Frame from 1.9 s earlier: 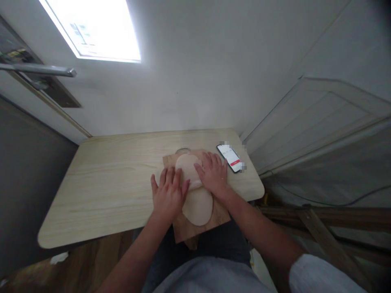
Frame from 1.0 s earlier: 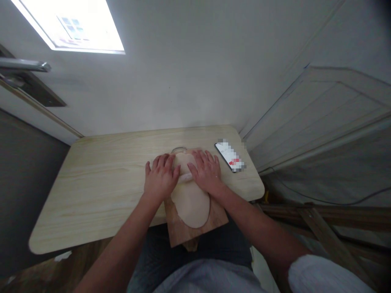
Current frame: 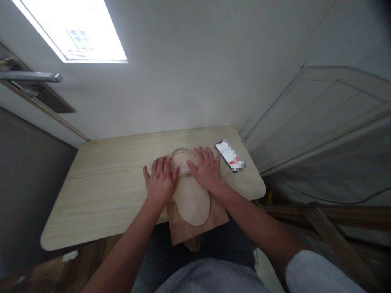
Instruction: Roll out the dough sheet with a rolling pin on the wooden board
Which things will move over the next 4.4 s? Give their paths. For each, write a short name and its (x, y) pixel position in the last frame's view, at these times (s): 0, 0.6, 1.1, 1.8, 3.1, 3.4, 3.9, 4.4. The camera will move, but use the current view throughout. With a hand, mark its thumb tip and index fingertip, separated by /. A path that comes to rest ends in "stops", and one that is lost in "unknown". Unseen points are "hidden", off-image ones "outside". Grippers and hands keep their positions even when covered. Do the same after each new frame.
wooden rolling pin: (185, 171) (183, 167) (183, 163) (180, 158) (183, 160) (184, 162) (185, 168) (188, 174)
left hand: (177, 170)/(172, 158) (175, 161)/(172, 153) (174, 153)/(171, 152) (171, 144)/(169, 149) (175, 151)/(173, 145) (177, 155)/(174, 148) (180, 164)/(177, 153) (182, 181)/(180, 167)
right hand: (188, 161)/(194, 150) (188, 159)/(193, 149) (186, 151)/(191, 145) (183, 142)/(189, 138) (185, 148)/(192, 140) (186, 153)/(193, 143) (188, 163)/(195, 150) (191, 181)/(199, 163)

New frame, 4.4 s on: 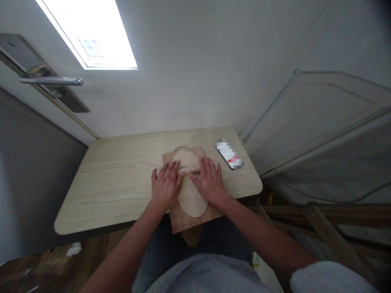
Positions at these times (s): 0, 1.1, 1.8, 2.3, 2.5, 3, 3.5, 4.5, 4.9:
wooden rolling pin: (189, 169) (188, 181) (186, 174) (186, 168) (186, 167) (186, 173) (188, 179) (193, 197) (192, 197)
left hand: (182, 175)/(181, 162) (177, 177)/(175, 167) (175, 162)/(173, 155) (174, 154)/(171, 149) (173, 152)/(171, 149) (176, 161)/(174, 153) (180, 174)/(177, 162) (185, 212)/(181, 192) (180, 201)/(180, 189)
right hand: (191, 176)/(199, 159) (197, 167)/(202, 160) (192, 154)/(199, 150) (192, 145)/(198, 142) (191, 144)/(197, 141) (191, 153)/(199, 146) (196, 167)/(201, 155) (203, 203)/(210, 183) (207, 188)/(208, 177)

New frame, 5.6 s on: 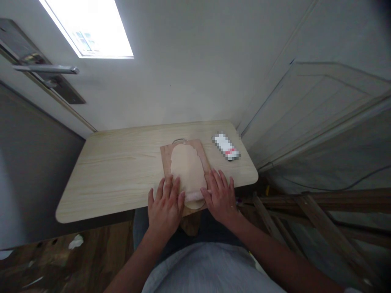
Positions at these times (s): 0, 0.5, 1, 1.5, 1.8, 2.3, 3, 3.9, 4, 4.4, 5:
wooden rolling pin: (192, 196) (194, 204) (193, 199) (197, 185) (199, 179) (196, 178) (189, 170) (175, 169) (175, 168) (173, 164) (173, 165)
left hand: (182, 195)/(180, 179) (183, 207)/(181, 188) (189, 210)/(183, 190) (190, 172)/(189, 161) (193, 162)/(192, 152) (200, 151)/(201, 148) (164, 159)/(170, 154) (165, 166)/(165, 156) (165, 164)/(164, 155) (163, 156)/(163, 151) (163, 157)/(163, 151)
right hand: (203, 188)/(208, 173) (207, 201)/(211, 183) (207, 193)/(209, 178) (212, 177)/(211, 167) (213, 167)/(211, 159) (204, 184)/(205, 177) (205, 174)/(204, 168) (180, 161)/(183, 149) (179, 159)/(182, 148) (177, 152)/(180, 143) (177, 153)/(182, 144)

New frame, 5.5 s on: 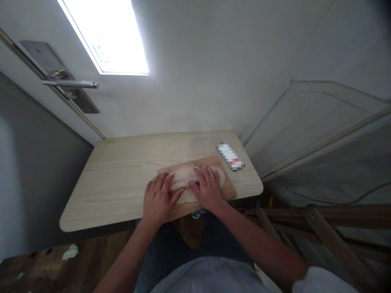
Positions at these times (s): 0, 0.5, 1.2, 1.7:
wooden rolling pin: (182, 184) (189, 177) (186, 170) (184, 165)
left hand: (178, 189)/(173, 179) (185, 182)/(180, 169) (178, 162)/(176, 156) (176, 154)/(176, 152)
right hand: (191, 181)/(194, 170) (198, 169)/(200, 160) (191, 156)/(194, 149) (190, 152)/(192, 147)

